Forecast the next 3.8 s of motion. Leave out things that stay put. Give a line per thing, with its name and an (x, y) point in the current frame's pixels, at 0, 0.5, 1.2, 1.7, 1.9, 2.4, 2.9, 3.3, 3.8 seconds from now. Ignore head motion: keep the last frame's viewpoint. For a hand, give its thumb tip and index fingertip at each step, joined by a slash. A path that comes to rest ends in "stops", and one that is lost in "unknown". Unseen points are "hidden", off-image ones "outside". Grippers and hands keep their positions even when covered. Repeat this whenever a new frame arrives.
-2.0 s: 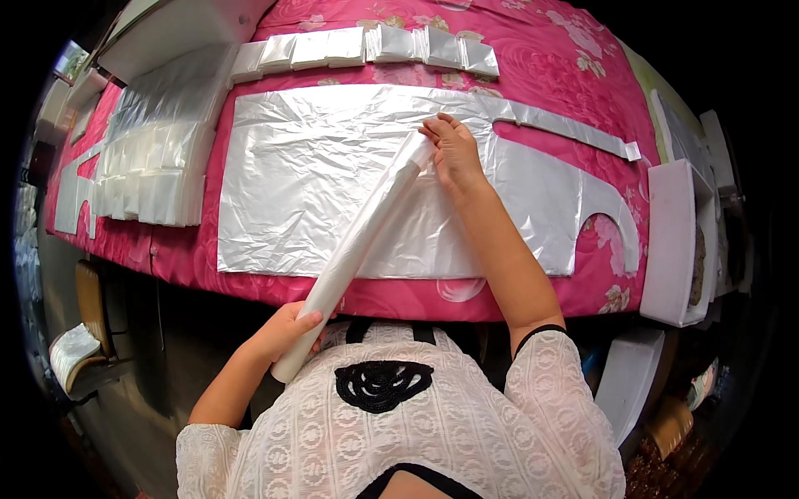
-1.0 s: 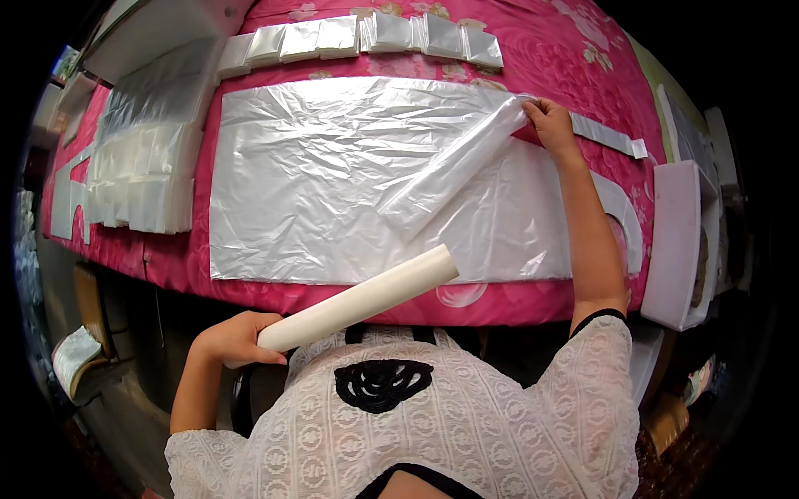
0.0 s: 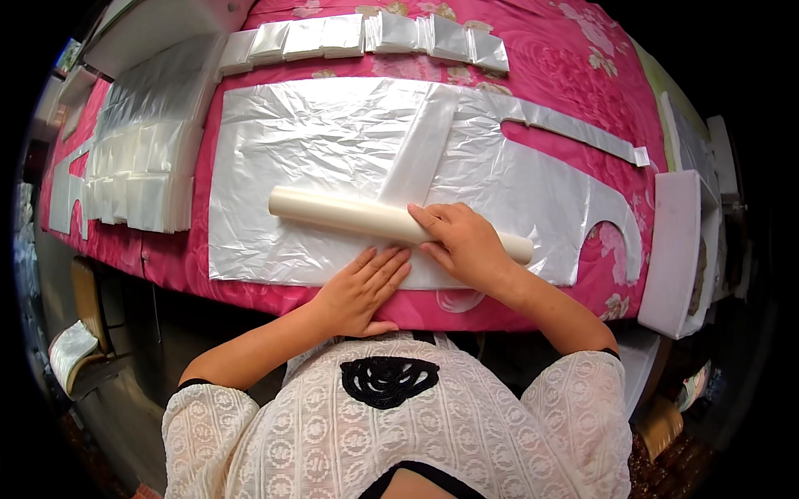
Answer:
white plastic tube: (399, 222) (456, 213) (381, 114) (388, 119) stops
thin translucent plastic apron: (407, 187) (406, 188) (400, 203) (405, 218) (405, 219) (411, 218) (410, 219) (410, 174) (410, 175)
left hand: (400, 326)/(404, 264) (397, 321)/(406, 261) (408, 331)/(418, 283) (395, 313)/(394, 301) (393, 327)/(403, 279) (383, 254)/(404, 221) (381, 247)/(403, 221) (399, 224)/(398, 176) (409, 236)/(407, 191)
right hand: (431, 245)/(417, 208) (496, 218)/(477, 188) (416, 123)/(396, 95) (426, 262)/(404, 239) (426, 244)/(407, 227) (424, 241)/(407, 223) (431, 241)/(416, 227) (422, 194)/(429, 209) (420, 208)/(414, 173)

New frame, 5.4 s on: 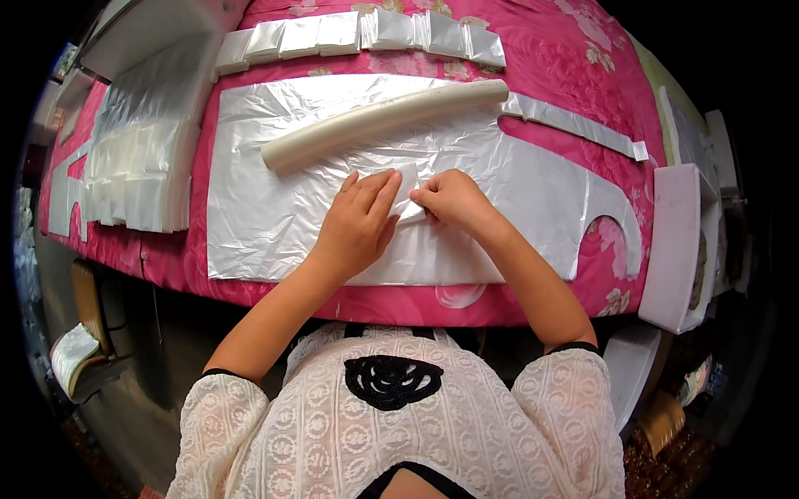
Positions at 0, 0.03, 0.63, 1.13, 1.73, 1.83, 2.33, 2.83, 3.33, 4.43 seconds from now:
white plastic tube: (385, 119) (385, 119) (385, 119) (385, 119) (385, 119) (385, 119) (385, 119) (414, 165) (469, 206) (472, 212)
thin translucent plastic apron: (407, 196) (407, 199) (410, 203) (380, 198) (362, 189) (426, 68) (491, 45) stops
thin translucent plastic apron: (335, 181) (335, 181) (335, 181) (335, 181) (335, 181) (335, 181) (335, 181) (335, 181) (494, 195) (408, 198)
left hand: (390, 217)/(395, 171) (397, 223)/(409, 179) (424, 248)/(398, 172) (332, 295)/(340, 296) (319, 285)/(322, 270) (323, 286)/(328, 272) (331, 297)/(338, 282) (396, 268)/(402, 218) (474, 270)/(474, 204) (291, 198)/(299, 205)
right hand: (413, 192)/(425, 214) (413, 192)/(425, 214) (420, 218)/(433, 209) (341, 233)/(344, 183) (389, 174)/(393, 171) (453, 77)/(450, 75) (486, 52)/(499, 44) (443, 258)/(465, 223) (584, 208)/(596, 190) (457, 313)/(489, 307)

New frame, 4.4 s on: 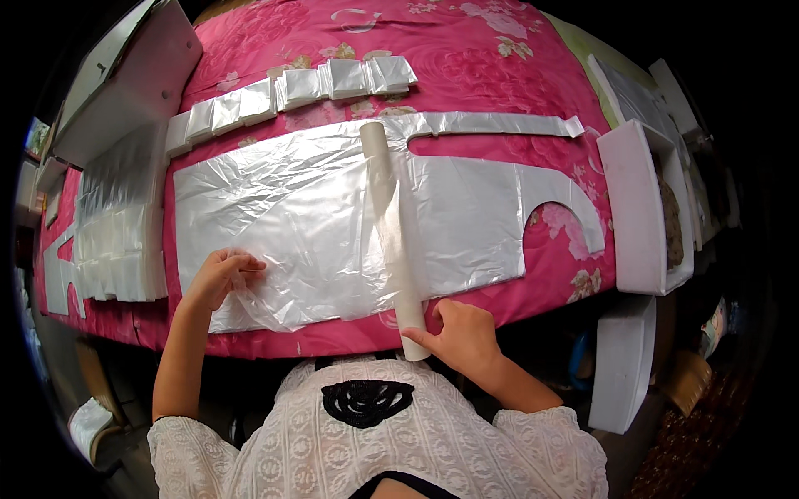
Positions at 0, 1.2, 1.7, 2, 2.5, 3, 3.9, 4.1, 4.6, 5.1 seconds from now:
white plastic tube: (395, 237) (411, 238) (411, 237) (411, 237) (411, 237) (409, 235) (242, 265) (220, 275) (206, 267) (247, 249)
thin translucent plastic apron: (343, 237) (334, 227) (335, 224) (337, 222) (322, 214) (291, 228) (234, 240) (219, 241) (200, 236) (241, 211)
left hand: (245, 257)/(254, 261) (397, 258)/(389, 210) (393, 260)/(386, 212) (396, 261)/(390, 211) (402, 256)/(396, 213) (368, 305)/(367, 254) (230, 368)/(216, 340) (233, 361)/(223, 345) (226, 382)/(250, 350) (262, 354)/(281, 333)
right hand: (409, 333)/(442, 321) (418, 328)/(439, 323) (421, 117)/(406, 128) (527, 95)/(515, 89) (231, 251)/(234, 206) (388, 266)/(381, 227) (252, 280)/(228, 254) (204, 289)/(186, 269) (174, 257)/(188, 223) (209, 229)/(226, 202)

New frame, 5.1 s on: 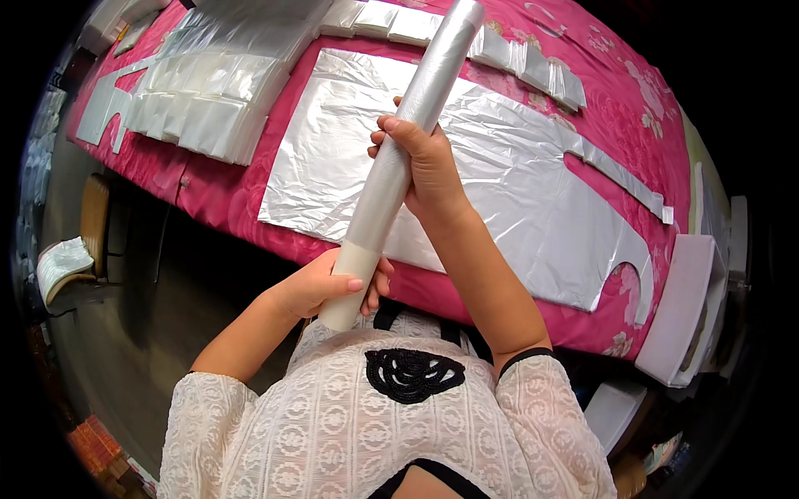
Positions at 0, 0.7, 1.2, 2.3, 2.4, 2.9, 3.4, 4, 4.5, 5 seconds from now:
white plastic tube: (397, 162) (397, 245) (399, 251) (466, 214) (465, 214) (574, 191) (469, 202) (463, 141) stops
thin translucent plastic apron: (413, 122) (431, 215) (453, 205) (472, 184) (471, 184) (465, 196) (461, 177) (452, 221) (455, 228) (457, 228)
left hand: (369, 278)/(386, 264) (343, 298)/(354, 316) (341, 312)/(350, 318) (428, 303)/(445, 242) (430, 306)/(446, 245) (434, 319)/(458, 258) (428, 310)/(460, 276) (422, 319)/(452, 290) (414, 308)/(434, 297) (426, 259)/(452, 230)
right hand: (387, 119)/(395, 105) (505, 141)/(500, 141) (528, 152)/(527, 160) (519, 128)/(517, 131) (537, 124)/(539, 122) (568, 207)/(580, 181) (483, 215)/(466, 191) (471, 211)/(455, 183) (468, 263)/(450, 232) (472, 254)/(464, 234)

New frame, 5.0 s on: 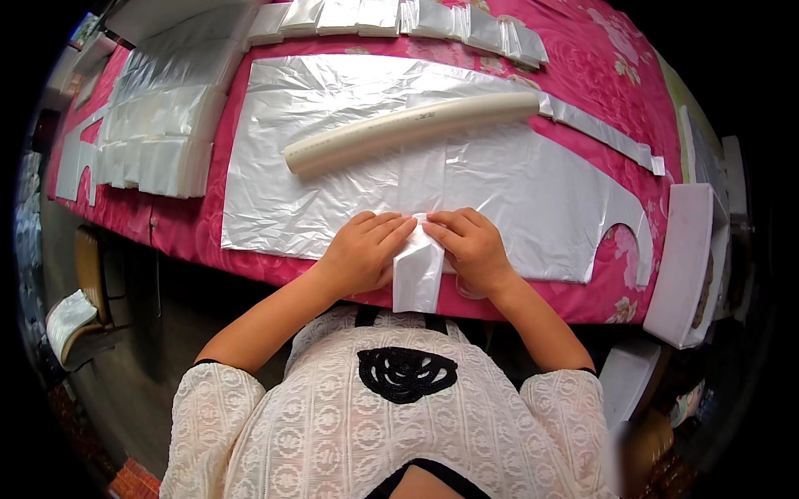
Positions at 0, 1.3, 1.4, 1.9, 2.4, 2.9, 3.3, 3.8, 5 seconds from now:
thin translucent plastic apron: (421, 218) (426, 174) (428, 175) (426, 217) (425, 226) (422, 199) (428, 196) (425, 183) (530, 53)
left hand: (394, 256)/(415, 222) (414, 232)/(419, 185) (411, 229)/(420, 183) (400, 262)/(421, 241) (396, 258)/(417, 218) (398, 211)/(381, 161) (445, 254)/(428, 172) (375, 274)/(381, 259) (340, 271)/(346, 247)
right hand: (442, 242)/(429, 223) (449, 193)/(433, 167) (452, 188)/(436, 163) (445, 237)/(433, 220) (446, 244)/(440, 228) (437, 207)/(446, 220) (436, 214)/(446, 219) (395, 213)/(400, 162) (532, 54)/(551, 52)

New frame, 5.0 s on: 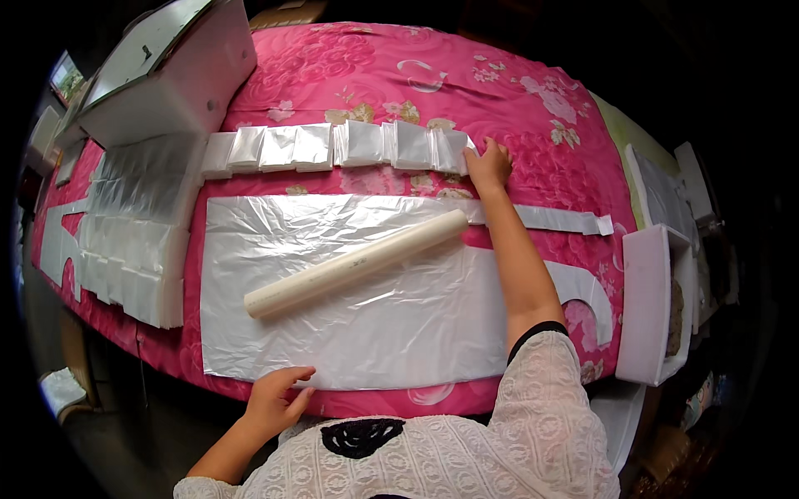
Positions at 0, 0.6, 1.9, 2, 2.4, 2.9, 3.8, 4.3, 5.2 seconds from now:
white plastic tube: (361, 263) (372, 307) (431, 319) (431, 319) (432, 320) (434, 321) (438, 326) stops
thin translucent plastic apron: (375, 293) (375, 293) (445, 302) (445, 303) (463, 313) (459, 310) (400, 324) (407, 333) (412, 329)
left hand: (308, 391)/(310, 372) (374, 385)/(384, 351) (443, 361)/(452, 319) (443, 360)/(452, 319) (445, 361)/(453, 320) (444, 362)/(452, 318) (403, 348)/(405, 342) (435, 367)/(427, 357) (424, 360)/(421, 356)
right hand: (466, 149)/(485, 140) (430, 356)/(438, 323) (592, 295)/(596, 288) (592, 294)/(595, 289) (595, 296)/(599, 298) (545, 310)/(571, 298) (409, 394)/(411, 379) (422, 382)/(434, 368) (586, 301)/(584, 299)

